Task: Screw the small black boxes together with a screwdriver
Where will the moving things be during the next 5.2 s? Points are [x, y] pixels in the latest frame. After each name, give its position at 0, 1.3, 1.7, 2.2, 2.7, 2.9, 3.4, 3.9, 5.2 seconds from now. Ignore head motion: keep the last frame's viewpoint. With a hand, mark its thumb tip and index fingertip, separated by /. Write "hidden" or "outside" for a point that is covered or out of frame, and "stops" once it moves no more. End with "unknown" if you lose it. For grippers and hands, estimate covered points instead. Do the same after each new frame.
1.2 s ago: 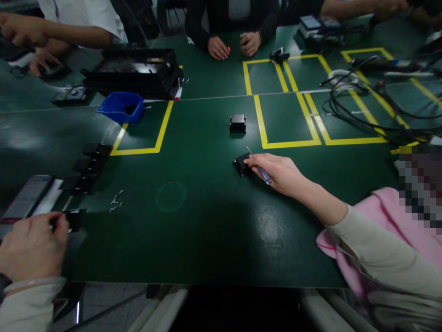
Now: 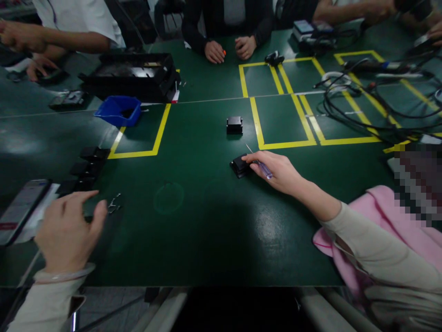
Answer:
purple-handled screwdriver: [261, 165] [293, 139] [286, 139] [278, 152] [275, 159] [275, 159] [275, 159] [273, 157] hidden
left hand: [109, 206]/[100, 191] [243, 167]/[244, 155] [231, 168]/[251, 161] [244, 177]/[245, 158] [245, 177]/[241, 165] [245, 178]/[241, 165] [246, 177]/[241, 165] [246, 178]/[241, 166] [243, 178]/[248, 159]
right hand: [251, 166]/[244, 164] [280, 132]/[279, 142] [271, 133]/[272, 147] [270, 146]/[276, 153] [261, 156]/[269, 162] [261, 156]/[268, 162] [262, 156]/[268, 163] [255, 156]/[265, 157] [258, 155]/[250, 148]

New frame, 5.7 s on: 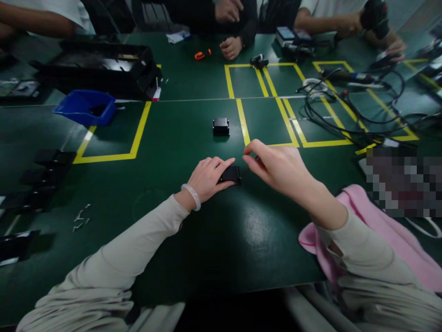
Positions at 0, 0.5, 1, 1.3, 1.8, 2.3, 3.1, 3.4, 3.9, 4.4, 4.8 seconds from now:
purple-handled screwdriver: [254, 161] [256, 162] [258, 160] [259, 161] [260, 161] [265, 162] stops
left hand: [233, 182]/[232, 162] [233, 181]/[230, 168] [231, 177]/[237, 158] [235, 181]/[237, 162] [240, 178]/[235, 163] stops
right hand: [245, 157]/[246, 155] [249, 158]/[251, 158] [250, 157]/[249, 157] [251, 158]/[244, 151] [255, 156]/[247, 150] [261, 156]/[261, 156] [262, 156]/[259, 158] [262, 156]/[260, 157] [264, 156]/[260, 158] [262, 157]/[257, 157] [260, 157]/[259, 160]

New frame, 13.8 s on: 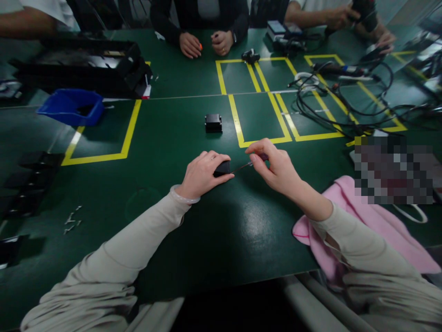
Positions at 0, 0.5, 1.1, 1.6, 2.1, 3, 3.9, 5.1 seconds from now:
right hand: [251, 157]/[246, 156] [248, 157]/[247, 159] [251, 156]/[246, 156] [249, 154]/[249, 156] [256, 154]/[255, 158] [257, 158]/[254, 158] [255, 161]/[254, 161] [255, 161]/[255, 166]

